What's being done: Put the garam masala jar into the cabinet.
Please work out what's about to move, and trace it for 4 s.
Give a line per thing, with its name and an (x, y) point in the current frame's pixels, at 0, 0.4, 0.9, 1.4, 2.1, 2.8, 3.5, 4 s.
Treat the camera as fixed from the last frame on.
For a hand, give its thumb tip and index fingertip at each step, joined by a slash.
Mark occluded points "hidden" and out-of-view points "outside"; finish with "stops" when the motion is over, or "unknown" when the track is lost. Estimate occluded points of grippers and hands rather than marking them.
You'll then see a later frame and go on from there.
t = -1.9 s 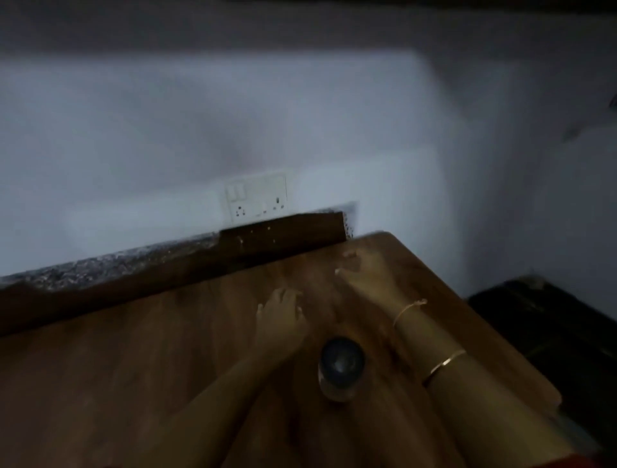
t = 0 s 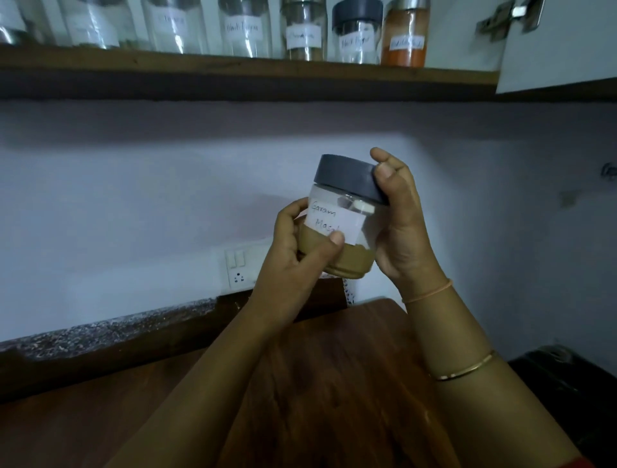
garam masala jar with grey lid: (342, 216) (382, 199) (403, 194) (382, 204) (383, 146) (499, 10) (456, 42) (448, 45)
left hand: (336, 233)/(320, 200) (393, 243)/(347, 169) (423, 240)/(368, 165) (396, 245)/(336, 176) (405, 187)/(347, 136) (406, 80)/(398, 47) (394, 73)/(386, 66) (393, 75)/(385, 66)
right hand: (371, 171)/(366, 156) (419, 144)/(367, 142) unknown

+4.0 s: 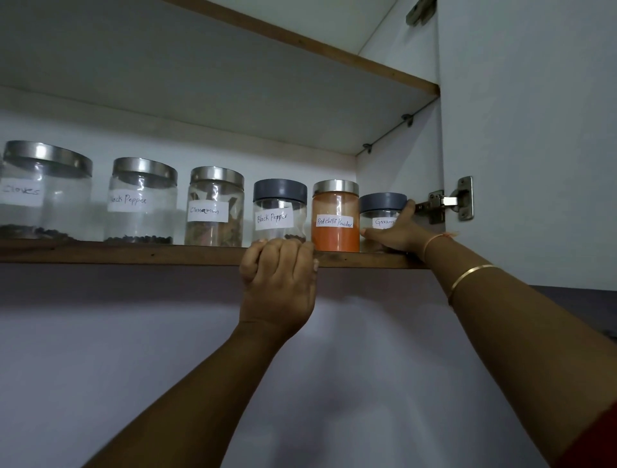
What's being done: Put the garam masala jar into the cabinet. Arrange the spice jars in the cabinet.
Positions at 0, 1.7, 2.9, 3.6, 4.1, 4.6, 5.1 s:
cloves jar with steel lid: (44, 191) (44, 191) (44, 191) (44, 191) (40, 200) (34, 206) (38, 210)
left hand: (307, 256)/(300, 244) outside outside outside outside outside outside
right hand: (360, 231)/(412, 200) outside outside outside (16, 159)/(47, 160) (23, 188)/(51, 180) (42, 198)/(52, 195)

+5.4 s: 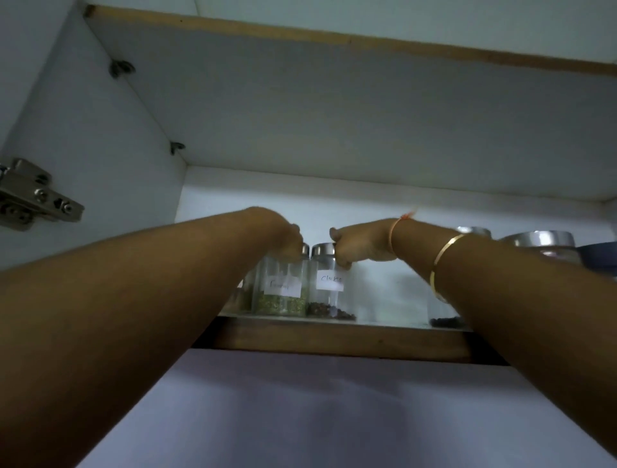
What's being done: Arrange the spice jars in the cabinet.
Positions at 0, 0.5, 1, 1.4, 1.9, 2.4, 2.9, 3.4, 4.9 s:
red chilli powder jar with steel lid: hidden hidden outside outside outside outside outside outside (599, 297)
black pepper jar with grey lid: (600, 259) (600, 259) (600, 259) (600, 259) (600, 259) (600, 259) (600, 259) (600, 259) (524, 296)
cinnamon sticks jar with steel lid: (542, 246) (542, 246) (616, 283) (565, 286) (474, 290) (446, 291) (468, 297) stops
black pepper jar with steel lid: (451, 288) (451, 288) (450, 284) (444, 283) (408, 287) (391, 289) (463, 289) stops
cloves jar with steel lid: (332, 281) (412, 271) stops
fennel jar with steel lid: (281, 280) (338, 269) stops
left hand: (289, 249)/(294, 229) (385, 210)/(388, 194) (493, 232)/(456, 226) (478, 240)/(442, 241) (423, 267)/(415, 245) (385, 262)/(388, 255) (425, 269)/(438, 225) (591, 268)/(588, 219) (514, 277)/(500, 265)
right hand: (347, 262)/(342, 247) (440, 211)/(425, 207) (522, 231)/(552, 239) (491, 261)/(517, 260) (453, 277)/(449, 265) (431, 279)/(426, 267) (465, 250)/(454, 228) outside/(605, 226) (555, 272)/(537, 252)

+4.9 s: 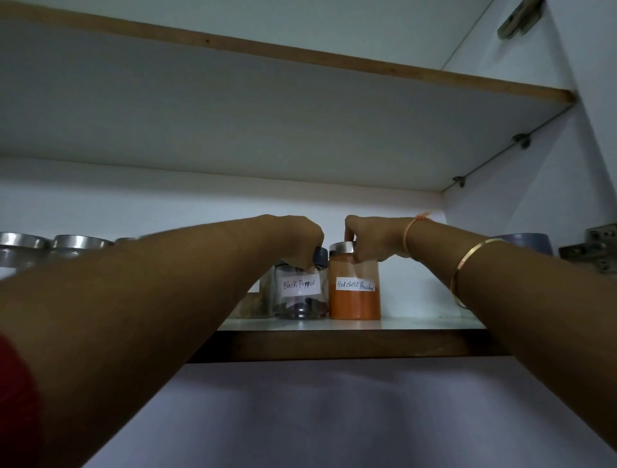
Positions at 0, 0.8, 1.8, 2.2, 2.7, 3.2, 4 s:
garam masala jar with grey lid: (521, 249) (521, 249) (521, 249) (538, 281) (476, 282) (399, 286) (395, 286)
red chilli powder jar with steel lid: (354, 282) (342, 286) (349, 283) stops
left hand: (314, 265)/(313, 253) (306, 270)/(321, 223) (436, 348)/(412, 344) (431, 345)/(408, 339) (431, 346)/(400, 327) (431, 345)/(400, 321) (431, 343)/(401, 319)
right hand: (352, 259)/(346, 239) (336, 266)/(334, 236) (429, 242)/(445, 225) (491, 256)/(505, 253) (467, 247)/(460, 239) (386, 256)/(401, 262) (381, 261)/(383, 256)

